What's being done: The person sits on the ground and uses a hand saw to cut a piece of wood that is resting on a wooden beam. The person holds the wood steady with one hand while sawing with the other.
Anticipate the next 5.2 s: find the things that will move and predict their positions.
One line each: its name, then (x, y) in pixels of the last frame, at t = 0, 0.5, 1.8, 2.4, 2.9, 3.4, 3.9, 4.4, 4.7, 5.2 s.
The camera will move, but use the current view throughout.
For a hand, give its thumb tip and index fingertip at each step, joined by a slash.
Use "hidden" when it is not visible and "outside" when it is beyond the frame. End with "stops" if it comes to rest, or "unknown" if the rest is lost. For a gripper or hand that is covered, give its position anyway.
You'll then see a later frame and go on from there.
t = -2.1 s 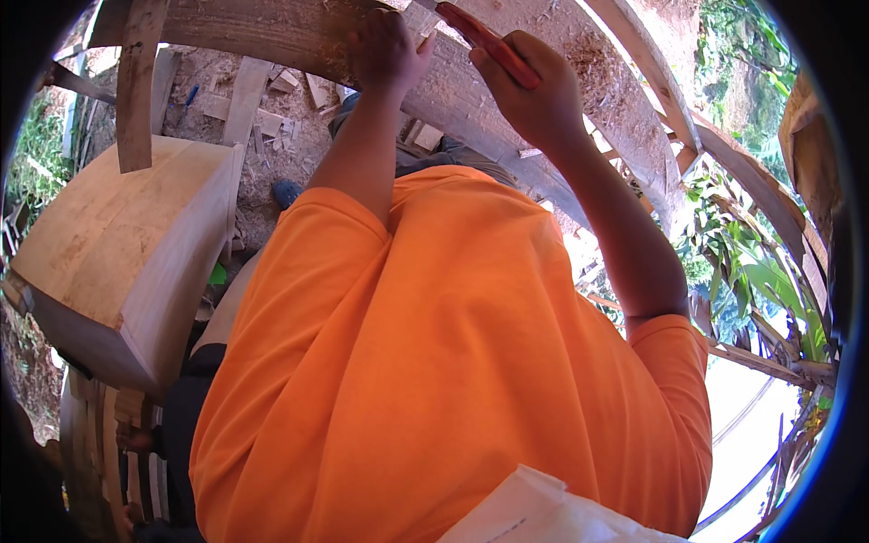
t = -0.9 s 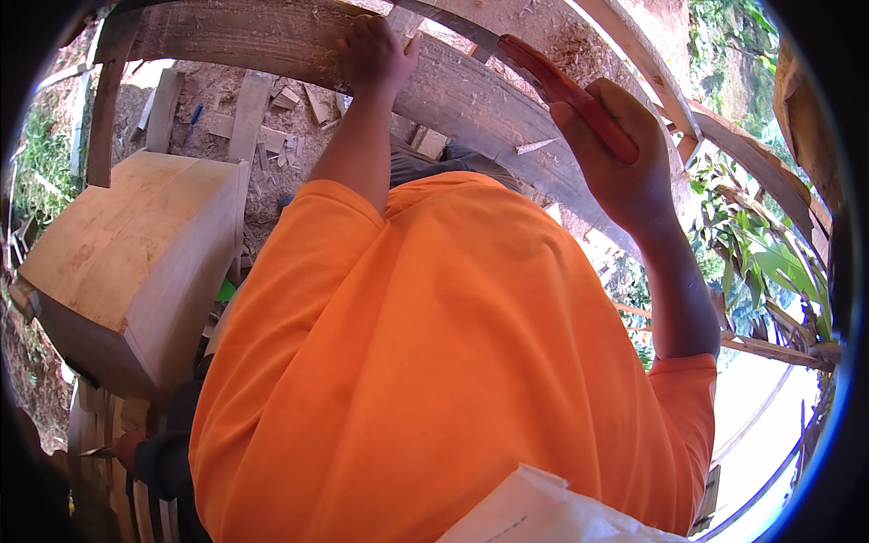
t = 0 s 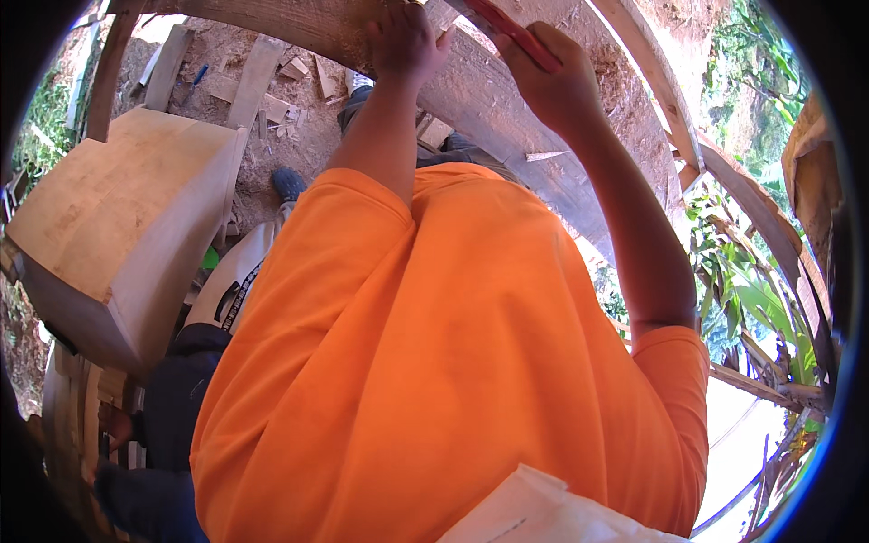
hand saw with red handle: (475, 8) outside (526, 38) outside outside outside outside outside outside outside
short pale wooden slat: (437, 14) (439, 13) (440, 12) (441, 12) (450, 12) (447, 11) (446, 7) (452, 9) (446, 7) (461, 8)
left hand: (438, 30)/(405, 5) (440, 35)/(407, 8) (448, 30)/(412, 17) (447, 31)/(415, 17) (456, 38)/(427, 18) (450, 32)/(418, 18) (452, 30)/(422, 16) (455, 33)/(427, 13) (450, 33)/(420, 16) (449, 34)/(418, 15)
right hand: (502, 42)/(525, 58) (488, 38)/(509, 48) (571, 89)/(591, 108) outside outside outside outside outside outside outside

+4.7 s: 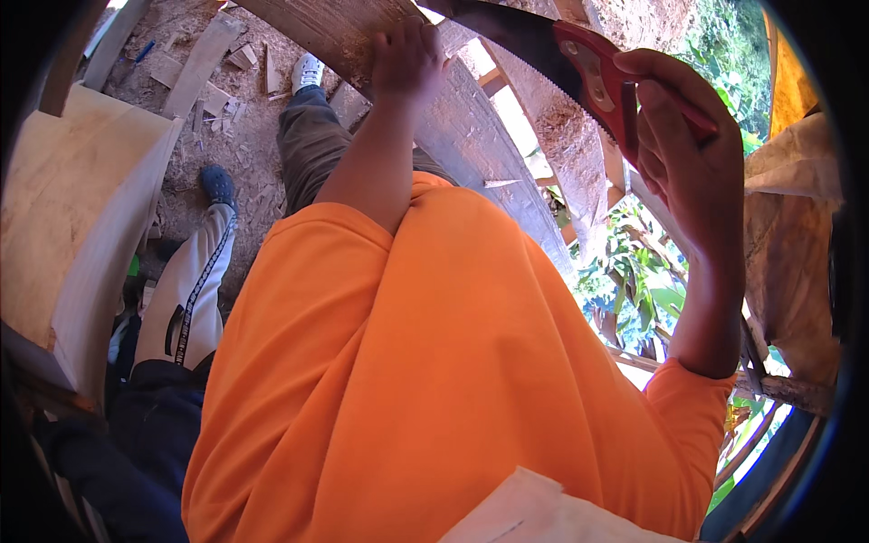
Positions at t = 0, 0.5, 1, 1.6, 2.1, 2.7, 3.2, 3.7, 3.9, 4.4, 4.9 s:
hand saw with red handle: (559, 56) (499, 21) (452, 6) (505, 24) (552, 56) (486, 13) (485, 13) (487, 10) (451, 4) (503, 25) (569, 65)
right hand: (634, 82)/(610, 57) outside outside (543, 29)/(525, 19) (619, 75)/(596, 54) outside (531, 27)/(513, 11) outside outside (519, 7)/(504, 2) (618, 73)/(597, 60)

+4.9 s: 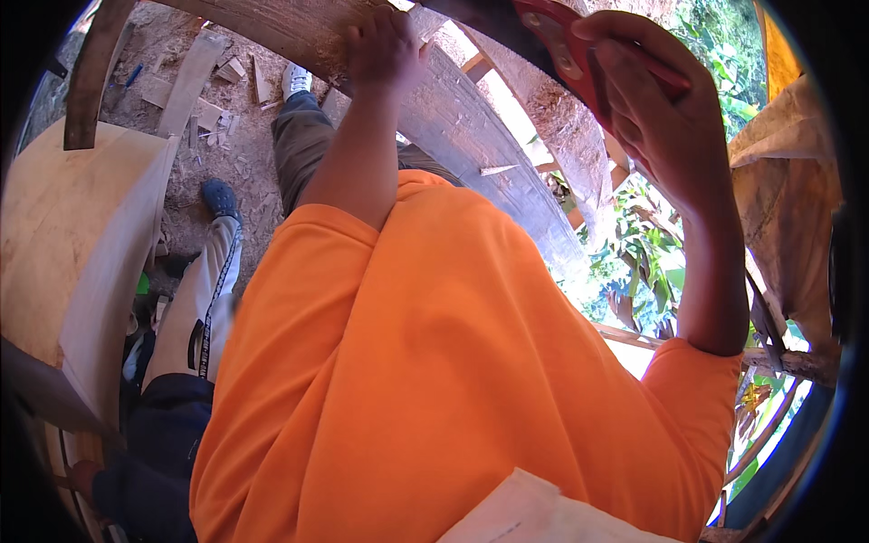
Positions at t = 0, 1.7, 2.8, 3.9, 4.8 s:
hand saw with red handle: (536, 34) outside outside outside outside
right hand: (589, 36)/(565, 26) outside outside outside outside

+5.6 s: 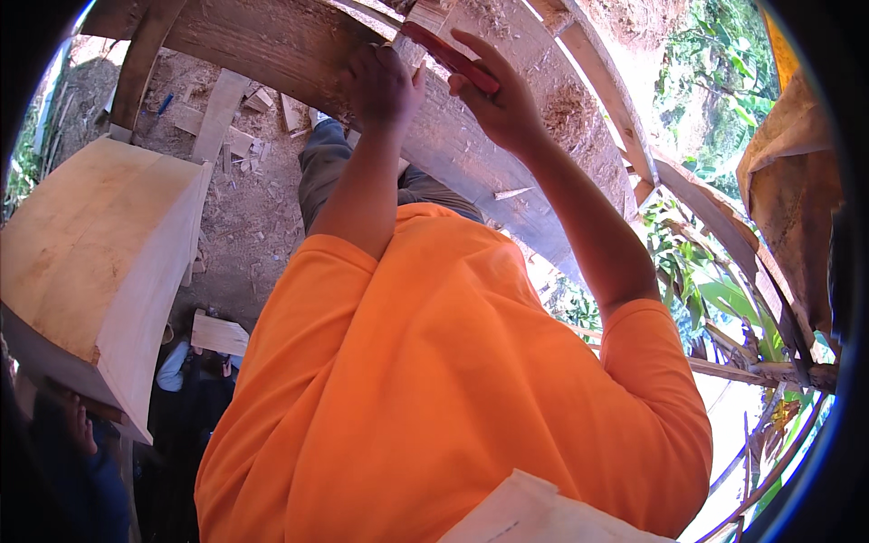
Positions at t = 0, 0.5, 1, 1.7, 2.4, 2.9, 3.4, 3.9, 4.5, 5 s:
hand saw with red handle: (411, 31) (494, 49) (666, 197) (593, 253) (598, 175) (590, 160) (570, 147) (566, 154) (556, 161) (508, 97)
short pale wooden slat: (420, 30) (413, 31) (404, 57) (455, 74) (425, 49) (440, 44) (442, 44) (441, 42) (419, 49) (419, 47)
left hand: (418, 66)/(385, 56) (414, 65)/(378, 53) (385, 48)/(383, 21) (408, 71)/(423, 40) (401, 78)/(376, 54) (407, 71)/(386, 51) stops
right hand: (449, 80)/(446, 49) (549, 100)/(547, 68) (690, 281)/(694, 252) (610, 329)/(613, 307) (641, 251)/(646, 215) (648, 243)/(644, 198) (617, 212)/(618, 162) (608, 219)/(608, 170) (595, 216)/(584, 161) (526, 127)/(523, 88)

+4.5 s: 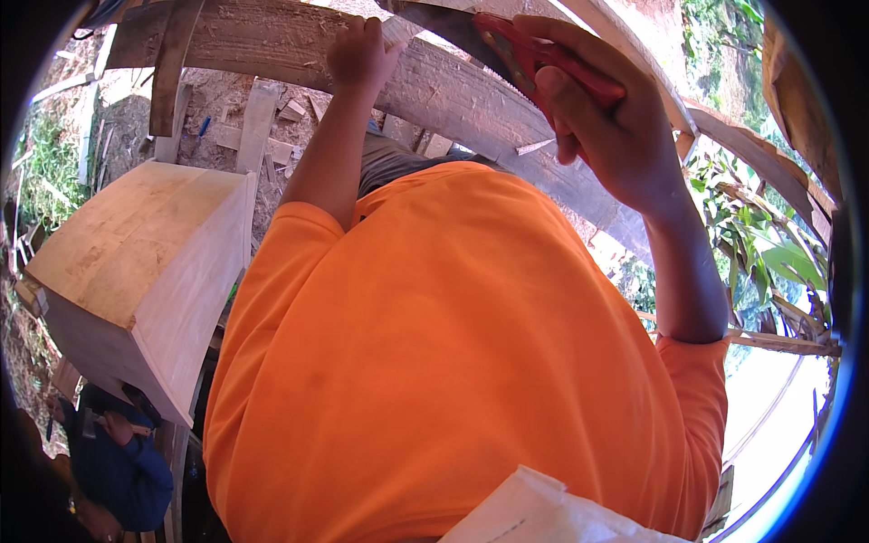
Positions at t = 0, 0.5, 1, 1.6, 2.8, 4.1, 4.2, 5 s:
hand saw with red handle: (483, 35) (442, 13) (434, 21) (469, 57) (440, 27) (446, 23) (429, 17) (444, 3)
right hand: (545, 73)/(520, 33) (467, 31)/(458, 4) (462, 48)/(462, 16) (504, 103)/(503, 61) (475, 60)/(470, 25) (502, 45)/(486, 9) (479, 35)/(461, 4) outside

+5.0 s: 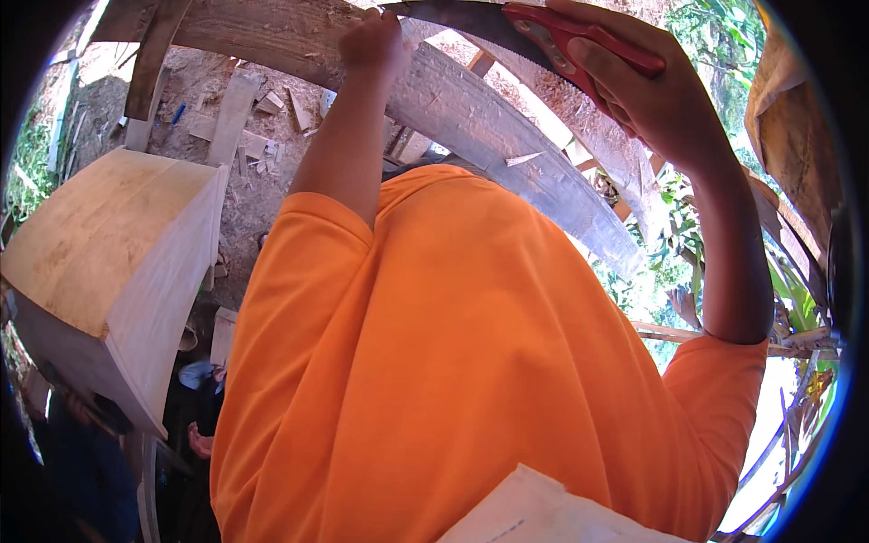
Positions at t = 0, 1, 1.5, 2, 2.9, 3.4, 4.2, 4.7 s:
hand saw with red handle: (513, 26) (432, 2) (476, 3) (417, 9) (399, 4) (398, 4) (469, 11) (392, 11)
short pale wooden slat: (421, 29) (416, 28) (429, 26) (438, 27) (431, 33) (438, 28) (452, 27) (435, 40)
left hand: (412, 42)/(385, 24) (407, 44)/(381, 23) (399, 30)/(389, 21) (406, 33)/(398, 27) (425, 52)/(399, 37) (403, 31)/(392, 33) (406, 36)/(394, 33) (407, 40)/(395, 36)
right hand: (566, 36)/(533, 3) outside outside outside (407, 6)/outside (408, 11)/(402, 4) (535, 34)/(519, 9) (394, 3)/(391, 1)

